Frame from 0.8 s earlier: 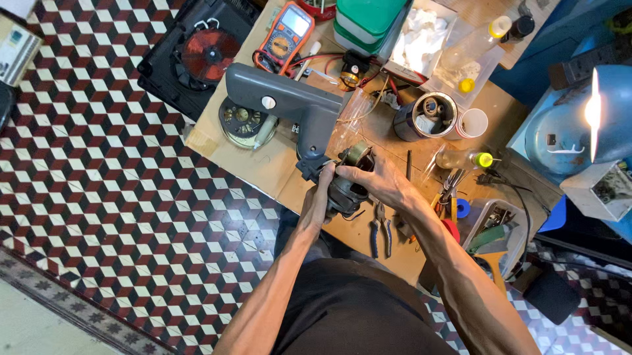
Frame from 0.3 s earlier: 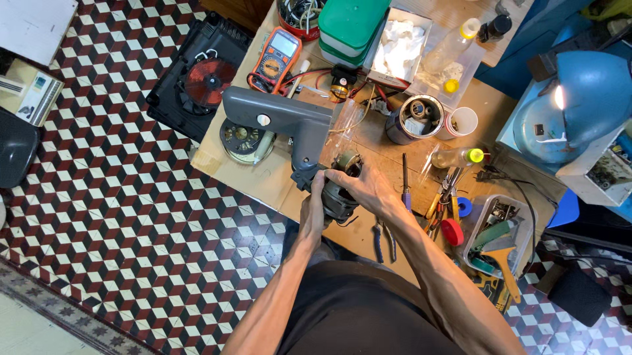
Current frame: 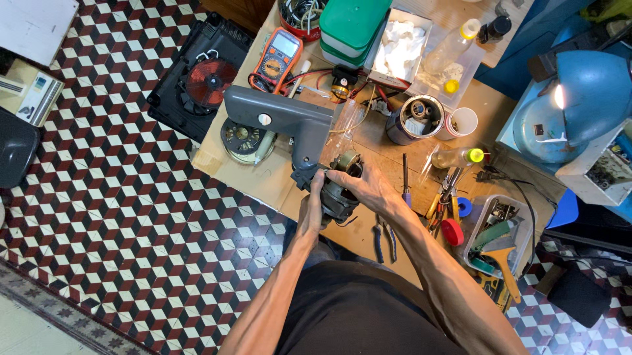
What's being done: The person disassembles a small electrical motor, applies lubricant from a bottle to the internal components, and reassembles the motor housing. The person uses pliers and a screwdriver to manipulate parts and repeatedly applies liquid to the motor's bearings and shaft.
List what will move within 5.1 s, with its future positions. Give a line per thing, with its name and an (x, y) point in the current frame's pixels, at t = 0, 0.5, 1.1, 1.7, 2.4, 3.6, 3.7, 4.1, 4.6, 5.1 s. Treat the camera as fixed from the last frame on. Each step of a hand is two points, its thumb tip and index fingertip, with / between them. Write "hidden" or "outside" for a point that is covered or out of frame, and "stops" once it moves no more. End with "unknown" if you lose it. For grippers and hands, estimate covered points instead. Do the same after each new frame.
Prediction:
fan motor with grey plastic stand: (308, 141) (310, 137) (320, 124) (327, 135) (309, 140) (320, 151) (320, 145) (324, 114) (322, 128) (325, 127)
open tin can holding small parts: (416, 119) (416, 119) (394, 152) (387, 182) hidden hidden hidden hidden hidden hidden
left hand: (316, 176)/(335, 195) (315, 174)/(335, 171) (332, 151)/(349, 149) (369, 164)/(383, 161) (384, 191)/(392, 180) (290, 158)/(297, 131) (289, 151)/(290, 128) (294, 100)/(296, 65) (298, 117)/(300, 86) (366, 192)/(383, 153)
right hand: (331, 174)/(336, 162) (403, 135)/(400, 135) (409, 161)/(405, 161) (409, 152)/(415, 136) (385, 193)/(403, 151) (388, 205)/(405, 157) (386, 206)/(402, 156) (376, 197)/(399, 155) (380, 202)/(400, 161) (373, 202)/(412, 173)

